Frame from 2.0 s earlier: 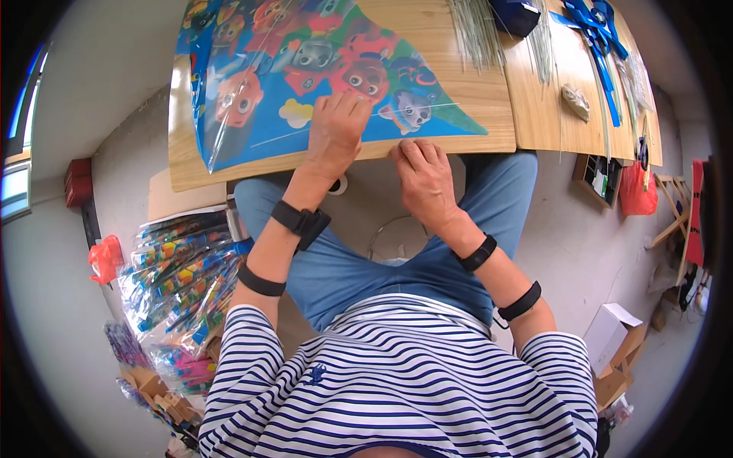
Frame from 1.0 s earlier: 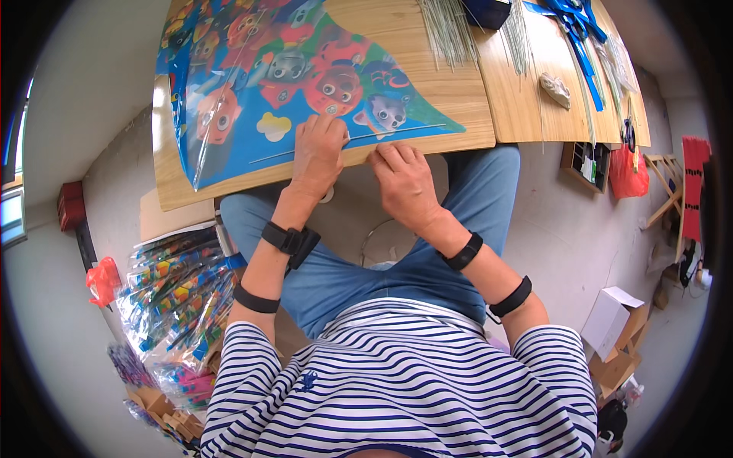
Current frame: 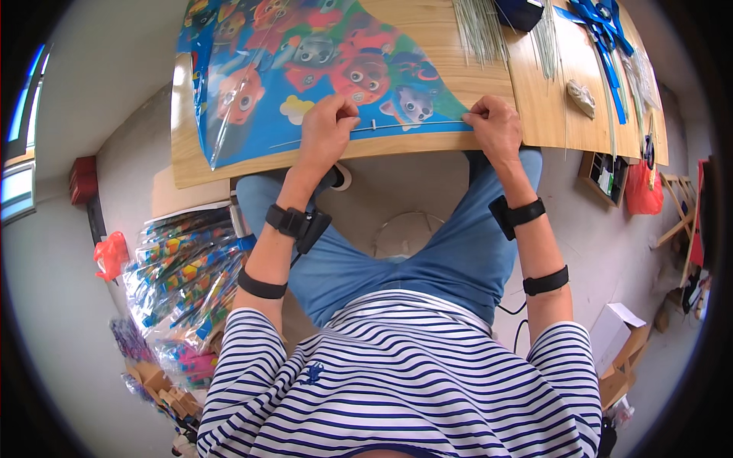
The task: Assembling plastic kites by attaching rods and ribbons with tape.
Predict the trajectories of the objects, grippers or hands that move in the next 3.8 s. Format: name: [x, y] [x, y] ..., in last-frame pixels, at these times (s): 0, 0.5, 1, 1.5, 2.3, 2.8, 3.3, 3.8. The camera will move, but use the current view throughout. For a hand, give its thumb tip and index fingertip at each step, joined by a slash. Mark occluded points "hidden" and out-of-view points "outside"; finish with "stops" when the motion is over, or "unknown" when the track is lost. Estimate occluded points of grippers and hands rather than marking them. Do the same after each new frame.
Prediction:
left hand: [356, 121]/[352, 115] [366, 120]/[370, 116] [353, 125]/[355, 116] [360, 122]/[362, 113] unknown

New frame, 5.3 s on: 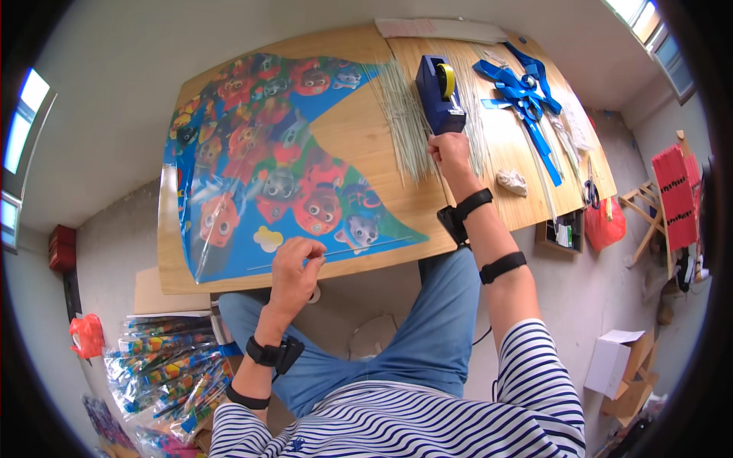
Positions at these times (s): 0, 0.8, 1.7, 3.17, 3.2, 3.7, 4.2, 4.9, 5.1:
thin plain white rod: [440, 169] [383, 161] [399, 181] [409, 206] [412, 207] [482, 219] [486, 227] [379, 148] [383, 136]
strip of clear tape: hidden hidden hidden [457, 120] [454, 127] [496, 255] [493, 263] [483, 260] [481, 260]
left hand: [320, 260]/[319, 254] [360, 183]/[364, 170] [391, 187]/[389, 190] [393, 201]/[392, 206] [397, 201]/[396, 206] [460, 202]/[460, 200] [464, 207]/[463, 208] [369, 137]/[368, 143] [371, 125]/[370, 131]
right hand: [430, 139]/[432, 145] [444, 254]/[438, 260] [442, 272]/[439, 279] [466, 119]/[464, 122] [469, 126]/[466, 130] [508, 308]/[504, 311] [501, 312]/[500, 315] unknown

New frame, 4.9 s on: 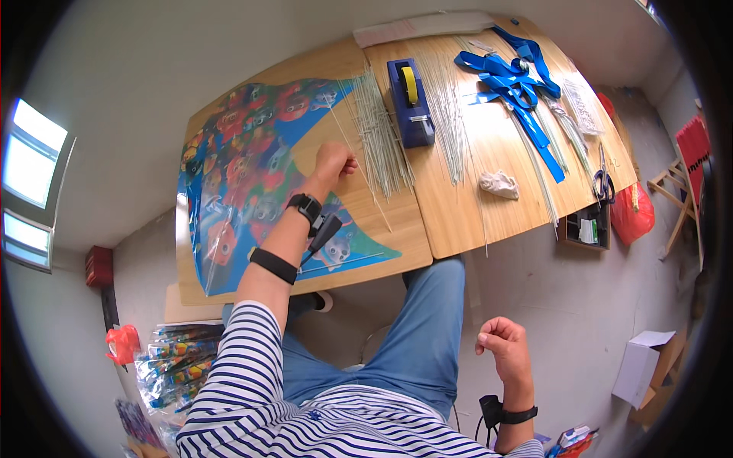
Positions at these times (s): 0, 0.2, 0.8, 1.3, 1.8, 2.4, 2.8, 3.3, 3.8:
thin plain white rod: [359, 164] [363, 150] [357, 145] [357, 145] hidden hidden hidden hidden hidden
strip of clear tape: [469, 275] [469, 274] [467, 266] [469, 270] [384, 265] [283, 317] [269, 313] [273, 316] [255, 309]
left hand: [356, 152]/[354, 157] [359, 138]/[358, 145] [419, 126]/[418, 127] [424, 131]/[420, 120] [254, 234]/[250, 227] [145, 314]/[136, 297] [163, 307]/[157, 311] [159, 316]/[154, 313] [162, 297]/[158, 295]

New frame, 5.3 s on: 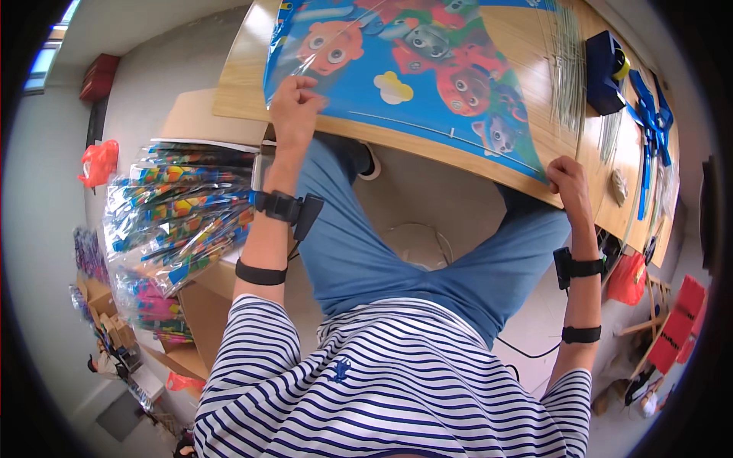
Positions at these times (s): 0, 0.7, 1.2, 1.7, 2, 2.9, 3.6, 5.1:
strip of clear tape: [441, 135] [433, 133] [440, 133] [431, 127] [396, 118] [341, 98] [351, 102] [359, 107]
left hand: [322, 101]/[312, 86] [316, 102]/[305, 86] [317, 95]/[307, 81] [333, 95]/[323, 77] [330, 91]/[322, 78] [326, 92]/[327, 79] [328, 94]/[328, 78] [337, 100]/[334, 85]
right hand: [549, 167]/[550, 172] [548, 172]/[549, 168] [550, 169]/[550, 169] [518, 164]/[519, 163] [459, 137]/[463, 135] [350, 103]/[353, 101] [359, 103]/[361, 101] [377, 109]/[371, 104]

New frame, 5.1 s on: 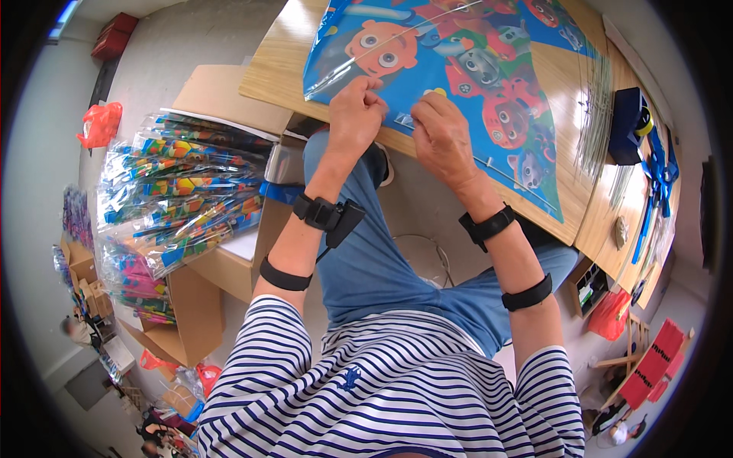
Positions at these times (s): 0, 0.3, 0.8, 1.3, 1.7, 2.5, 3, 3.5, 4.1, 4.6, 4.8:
strip of clear tape: [402, 118] [404, 118] [404, 122] [406, 122] [406, 121] [417, 120] [408, 119] [403, 119] [407, 123] [410, 124] [415, 126]
left hand: [379, 106]/[377, 89] [386, 113]/[381, 92] [387, 117]/[382, 93] [385, 117]/[382, 93] [387, 114]/[384, 94] [402, 119]/[403, 101] [400, 121]/[402, 101] [387, 116]/[378, 94] stops
right hand: [422, 124]/[419, 118] [426, 125]/[423, 121] [428, 132]/[426, 127] [431, 132]/[430, 129] [432, 128]/[428, 124] [430, 118]/[431, 117] [412, 113]/[409, 124] [419, 120]/[414, 128] [427, 127]/[423, 134] [434, 128]/[433, 134] [445, 130]/[442, 137]

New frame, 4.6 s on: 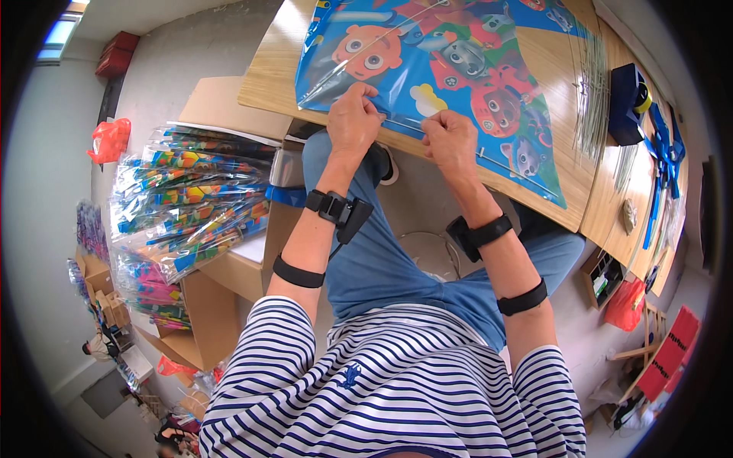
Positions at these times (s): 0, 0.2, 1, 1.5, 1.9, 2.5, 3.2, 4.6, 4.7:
strip of clear tape: [403, 120] [408, 122] [423, 127] [436, 134] [449, 137] [524, 173] [528, 179] [633, 280] [632, 279]
left hand: [380, 115]/[373, 98] [380, 116]/[373, 98] [379, 117]/[371, 97] [401, 85]/[394, 65] [409, 81]/[391, 52] [405, 79]/[389, 54] [407, 71]/[404, 56] [444, 92]/[435, 67] [444, 91]/[435, 67]
right hand: [427, 123]/[427, 128] [437, 123]/[435, 131] [466, 136]/[464, 145] [460, 138]/[458, 145] [474, 142]/[470, 149] [555, 182]/[551, 188] [559, 192]/[556, 200] [647, 287]/[643, 290] [647, 287]/[643, 290]

